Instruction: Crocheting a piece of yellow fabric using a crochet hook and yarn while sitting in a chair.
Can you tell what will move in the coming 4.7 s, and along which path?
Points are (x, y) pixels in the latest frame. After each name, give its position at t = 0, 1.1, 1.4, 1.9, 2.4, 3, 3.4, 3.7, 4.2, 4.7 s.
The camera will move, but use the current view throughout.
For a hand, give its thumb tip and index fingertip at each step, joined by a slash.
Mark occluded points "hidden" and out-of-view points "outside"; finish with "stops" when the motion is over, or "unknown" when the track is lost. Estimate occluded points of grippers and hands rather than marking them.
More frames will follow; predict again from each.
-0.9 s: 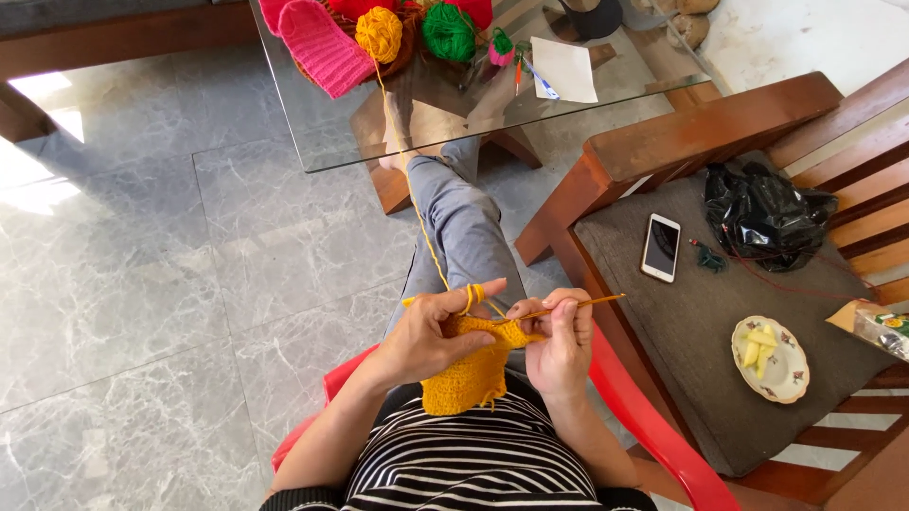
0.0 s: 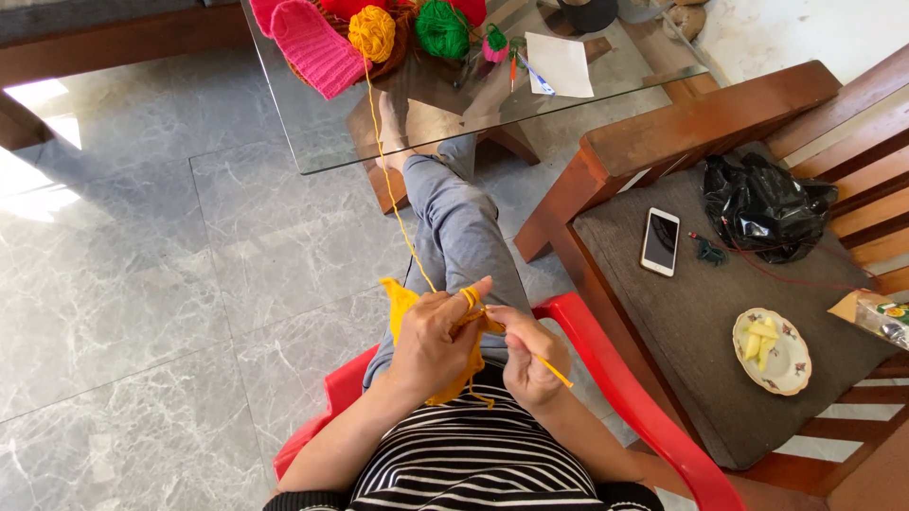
yellow crocheted fabric: (443, 355) (465, 383) (467, 376) (465, 379) (461, 380) (449, 389) (461, 387) (473, 381) (472, 384) (462, 379)
orange crochet hook: (534, 353) (557, 332) (555, 316) (547, 344) (528, 353) (565, 331) (541, 334) (544, 325) (526, 360) (552, 365)
left hand: (477, 318)/(489, 288) (492, 336)/(496, 295) (491, 351)/(496, 289) (497, 330)/(469, 252) (496, 346)/(474, 254) (483, 348)/(497, 329) (497, 345)/(498, 281) (497, 343)/(496, 278) (506, 337)/(483, 261) (493, 335)/(486, 278)
right hand: (510, 335)/(503, 325) (560, 327)/(539, 329) (556, 311)/(538, 315) (533, 330)/(520, 326) (511, 346)/(500, 330) (569, 329)/(553, 332) (542, 331)/(524, 332) (551, 321)/(531, 325) (497, 343)/(499, 335) (542, 366)/(527, 346)

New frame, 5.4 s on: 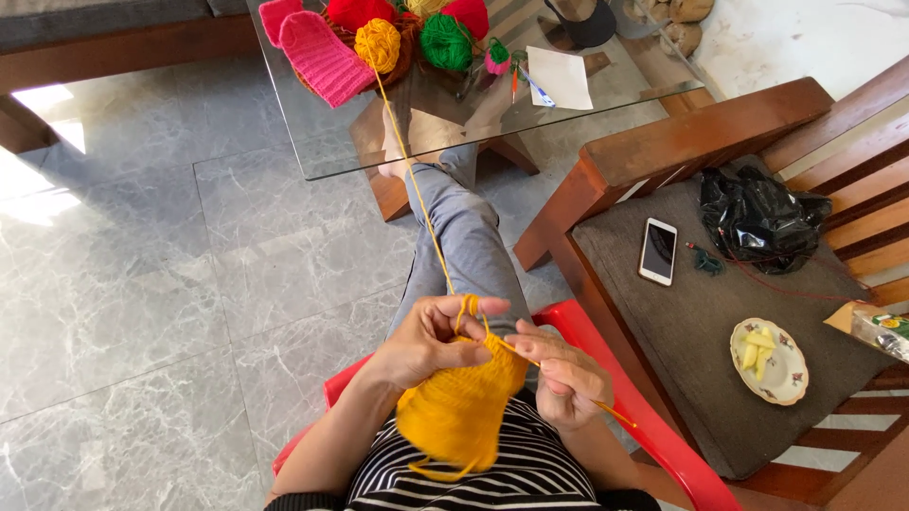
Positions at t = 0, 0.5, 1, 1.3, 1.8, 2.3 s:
yellow crocheted fabric: (457, 403) (454, 405) (441, 414) (436, 403) (430, 426) (451, 382)
orange crochet hook: (565, 380) (567, 384) (569, 363) (559, 370) (561, 384) (547, 325)
left hand: (489, 354)/(503, 311) (479, 351)/(496, 310) (473, 355)/(493, 331) (487, 353)/(497, 324) (472, 373)/(500, 342) (498, 337)/(484, 288)
right hand: (562, 387)/(543, 372) (565, 388)/(551, 372) (570, 369)/(550, 358) (558, 372)/(544, 361) (556, 395)/(546, 386) (541, 321)/(525, 325)

